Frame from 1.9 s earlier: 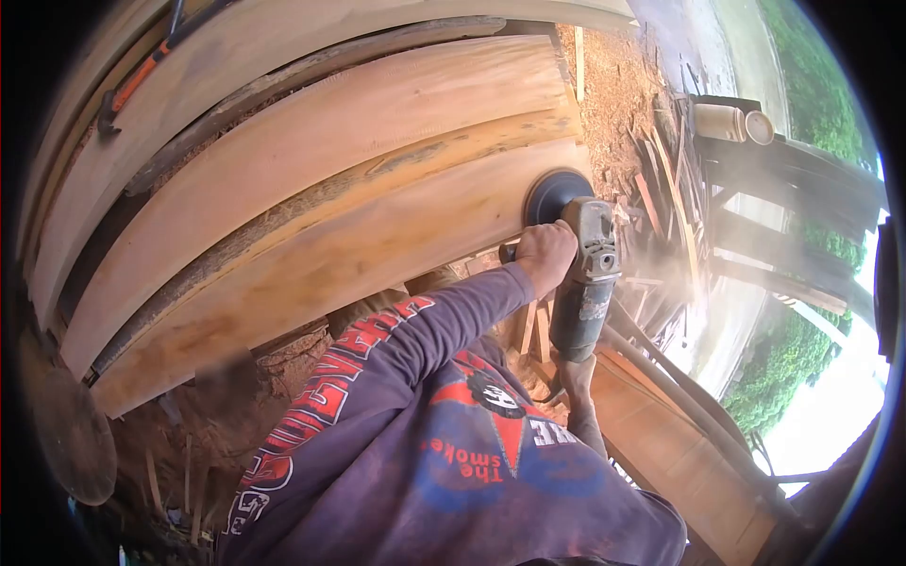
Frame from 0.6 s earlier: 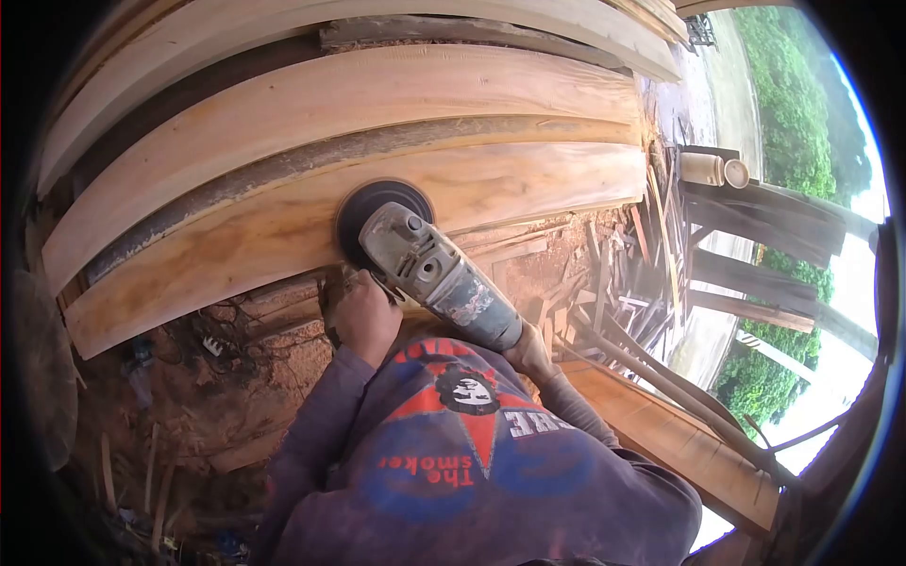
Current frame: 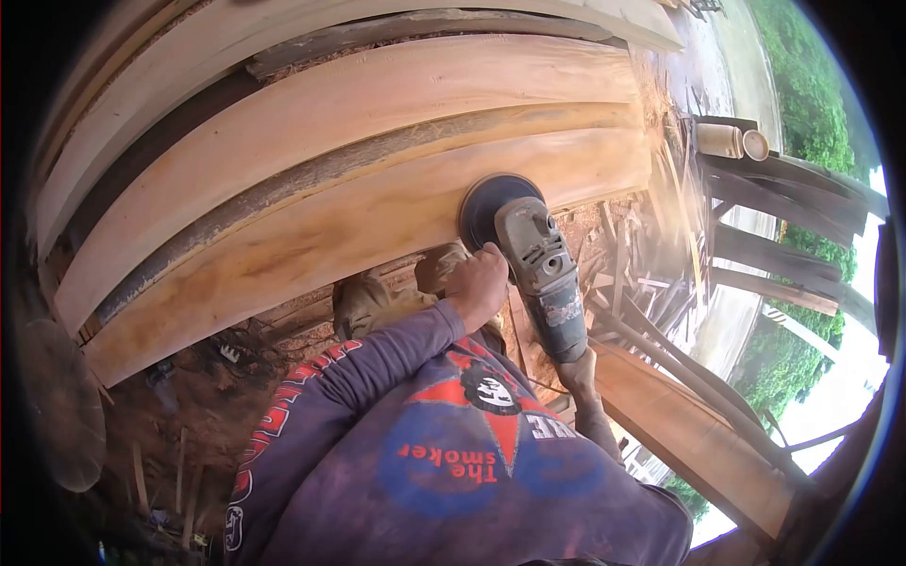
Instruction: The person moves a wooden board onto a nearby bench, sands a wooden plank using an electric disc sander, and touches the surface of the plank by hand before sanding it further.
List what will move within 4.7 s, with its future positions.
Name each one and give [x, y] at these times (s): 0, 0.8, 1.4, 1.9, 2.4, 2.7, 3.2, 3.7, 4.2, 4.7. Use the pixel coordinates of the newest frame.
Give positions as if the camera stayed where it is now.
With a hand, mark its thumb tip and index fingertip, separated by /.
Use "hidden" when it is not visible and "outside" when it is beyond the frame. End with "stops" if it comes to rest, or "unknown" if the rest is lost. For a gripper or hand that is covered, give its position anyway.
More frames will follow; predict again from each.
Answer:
electric disc sander: [538, 266] [661, 209] [615, 202] [642, 187] [663, 207] [609, 228] [401, 260] [350, 269] [545, 218] [629, 194]
left hand: [496, 280]/[487, 264] [644, 188]/[642, 181] [595, 198]/[591, 183] [620, 183]/[616, 169] [646, 182]/[644, 176] [586, 212]/[584, 205] [359, 299]/[339, 289] [312, 303]/[287, 295] [503, 236]/[489, 221] [602, 193]/[595, 182]
right hand: [550, 349]/[559, 340] [643, 283]/[643, 285] [617, 286]/[617, 283] [643, 266]/[644, 263] [639, 283]/[640, 286] [600, 308]/[600, 307] [478, 334]/[486, 321] [433, 342]/[444, 311] [576, 304]/[583, 295] [638, 271]/[640, 265]

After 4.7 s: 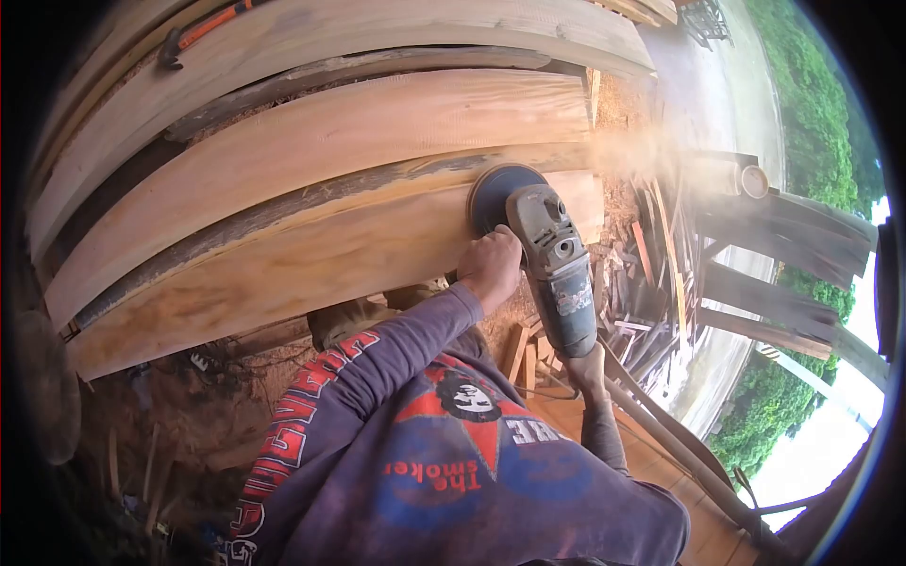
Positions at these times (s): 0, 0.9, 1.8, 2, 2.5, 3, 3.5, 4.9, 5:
electric disc sander: [551, 258] [566, 261] [143, 359] [144, 362] [282, 323] [416, 282] [530, 301] [146, 376] [159, 377]
left hand: [506, 259]/[499, 246] [537, 234]/[534, 225] [139, 375]/[130, 369] [137, 377]/[130, 370] [239, 355]/[228, 338] [361, 309]/[346, 292] [494, 273]/[492, 265] [134, 388]/[126, 374] [142, 390]/[134, 375]
right hand: [557, 346]/[566, 336] [535, 354]/[538, 351] [186, 415]/[194, 386] [190, 415]/[199, 388] [336, 412]/[351, 397] [457, 378]/[472, 366] [495, 388]/[500, 388] [189, 432]/[200, 416] [205, 439]/[217, 422]

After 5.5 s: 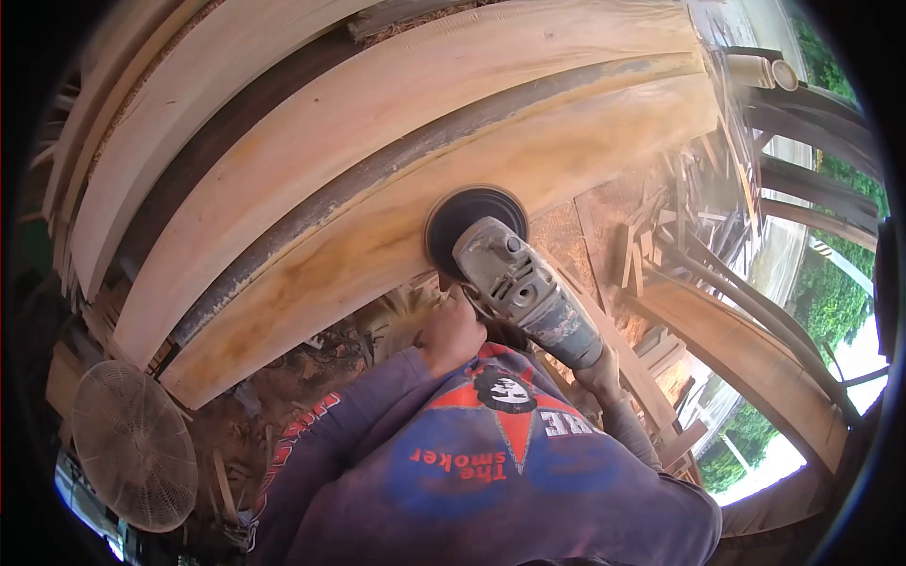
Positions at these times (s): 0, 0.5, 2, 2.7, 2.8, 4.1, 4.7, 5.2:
electric disc sander: [518, 283] [629, 215] [624, 184] [237, 388] [236, 408] [337, 434] [340, 422] [330, 412]
long wooden plank with knots: [446, 184] [446, 184] [446, 184] [446, 184] [446, 184] [257, 253] [337, 275] [366, 263]
left hand: [474, 320]/[456, 293] [605, 231]/[593, 211] [589, 188]/[579, 172] [244, 414]/[241, 407] [251, 432]/[248, 426] [365, 464]/[370, 467] [371, 456]/[375, 463] [363, 448]/[365, 455]
right hand: [571, 356]/[582, 331] [658, 288]/[660, 274] [625, 285]/[628, 281] [297, 383]/[286, 352] [284, 396]/[271, 368] [243, 265]/[248, 219] [257, 343]/[273, 286] [260, 356]/[275, 305]

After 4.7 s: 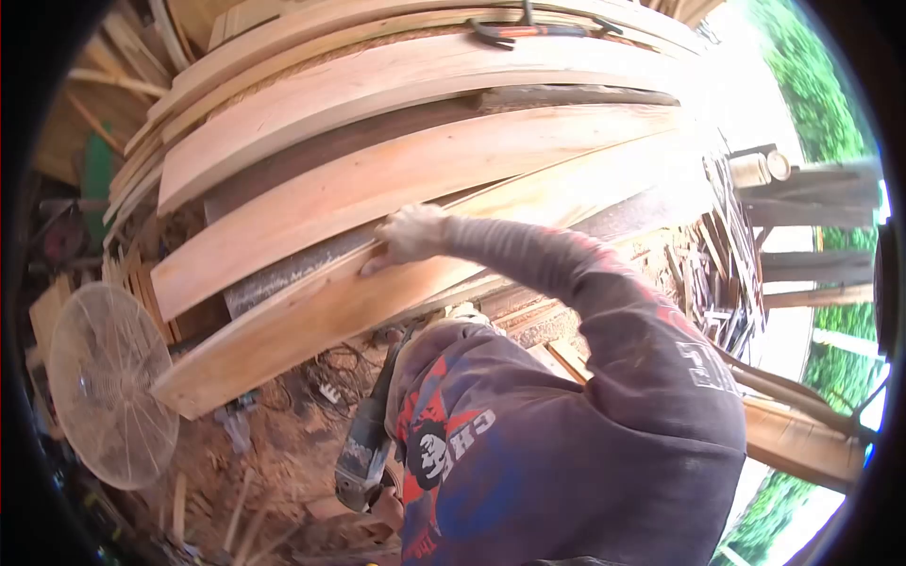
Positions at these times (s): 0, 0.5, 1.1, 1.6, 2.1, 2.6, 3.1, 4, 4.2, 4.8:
electric disc sander: [368, 441] [360, 428] [369, 436] [370, 443] [368, 442] [365, 424] [351, 429] [328, 422] [302, 405] [461, 334]
long wooden plank with knots: [460, 241] [456, 245] [461, 256] [449, 260] stops
left hand: [392, 485]/[395, 492] [385, 474]/[386, 482] [390, 482]/[390, 489] [390, 484]/[391, 491] [391, 482]/[392, 491] [377, 474]/[378, 483] [368, 476]/[370, 485] [331, 463]/[333, 467] [300, 438]/[297, 435] [423, 367]/[415, 366]
right hand: [369, 277]/[393, 245] [351, 304]/[375, 273] [377, 291]/[400, 266] [384, 273]/[412, 255] [451, 272]/[421, 214] [522, 284]/[473, 231] [514, 288]/[471, 241] [411, 404]/[409, 395] [389, 402]/[376, 378] [534, 394]/[541, 384]

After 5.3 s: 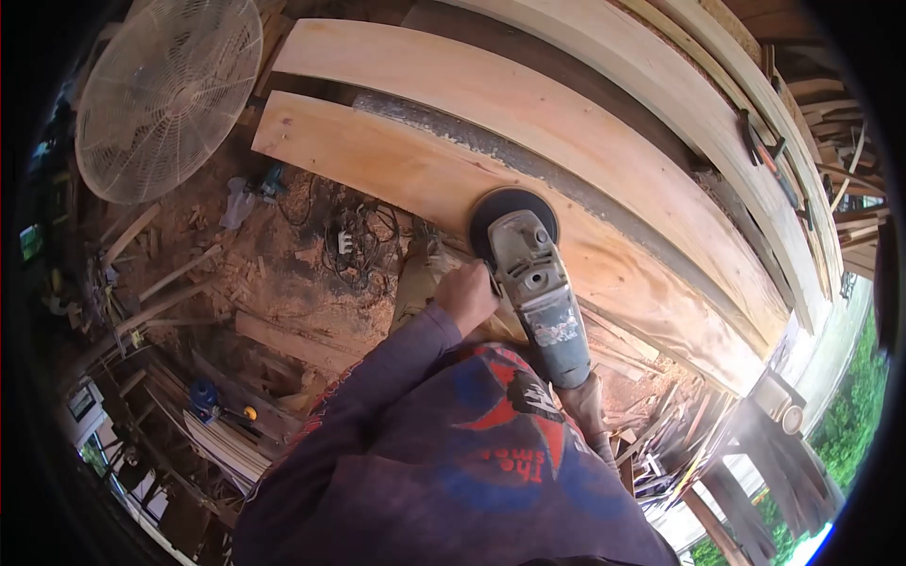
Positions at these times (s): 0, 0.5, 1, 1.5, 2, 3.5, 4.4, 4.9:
electric disc sander: [534, 283] [374, 187] [297, 154] [299, 144] [295, 151] [275, 170] [333, 212] [283, 145]
left hand: [489, 289]/[481, 281] [331, 216]/[324, 212] [270, 186]/[264, 186] [270, 175]/[263, 175] [265, 179]/[262, 179] [244, 184]/[239, 171] [291, 196]/[293, 182] [252, 152]/[252, 141]
right hand: [553, 378]/[563, 375] [451, 264]/[468, 252] [364, 199]/[380, 185] [368, 188]/[383, 176] [362, 204]/[378, 189] [282, 216]/[300, 214] [310, 287]/[329, 295] [276, 229]/[297, 236]

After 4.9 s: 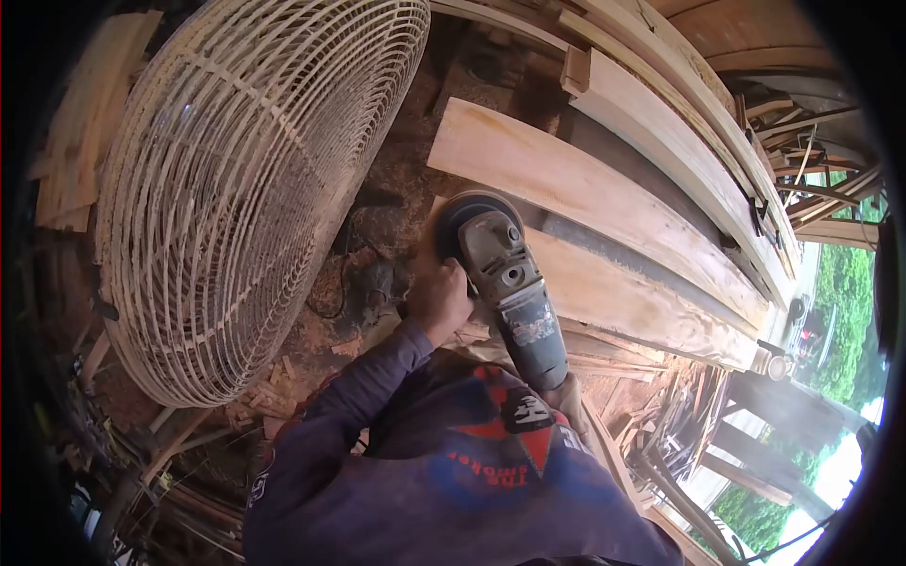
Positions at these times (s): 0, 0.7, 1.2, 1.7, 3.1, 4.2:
electric disc sander: [510, 286] [551, 313] [577, 338] [501, 299] [545, 338] [517, 327]
left hand: [461, 292]/[452, 276] [510, 306]/[505, 289] [548, 327]/[547, 311] [451, 302]/[444, 289] [508, 330]/[503, 314] [472, 332]/[467, 315]
right hand: [531, 379]/[542, 376] [546, 408]/[552, 410] [539, 418]/[543, 420] [518, 391]/[527, 394] [521, 425]/[528, 425] [517, 383]/[523, 383]

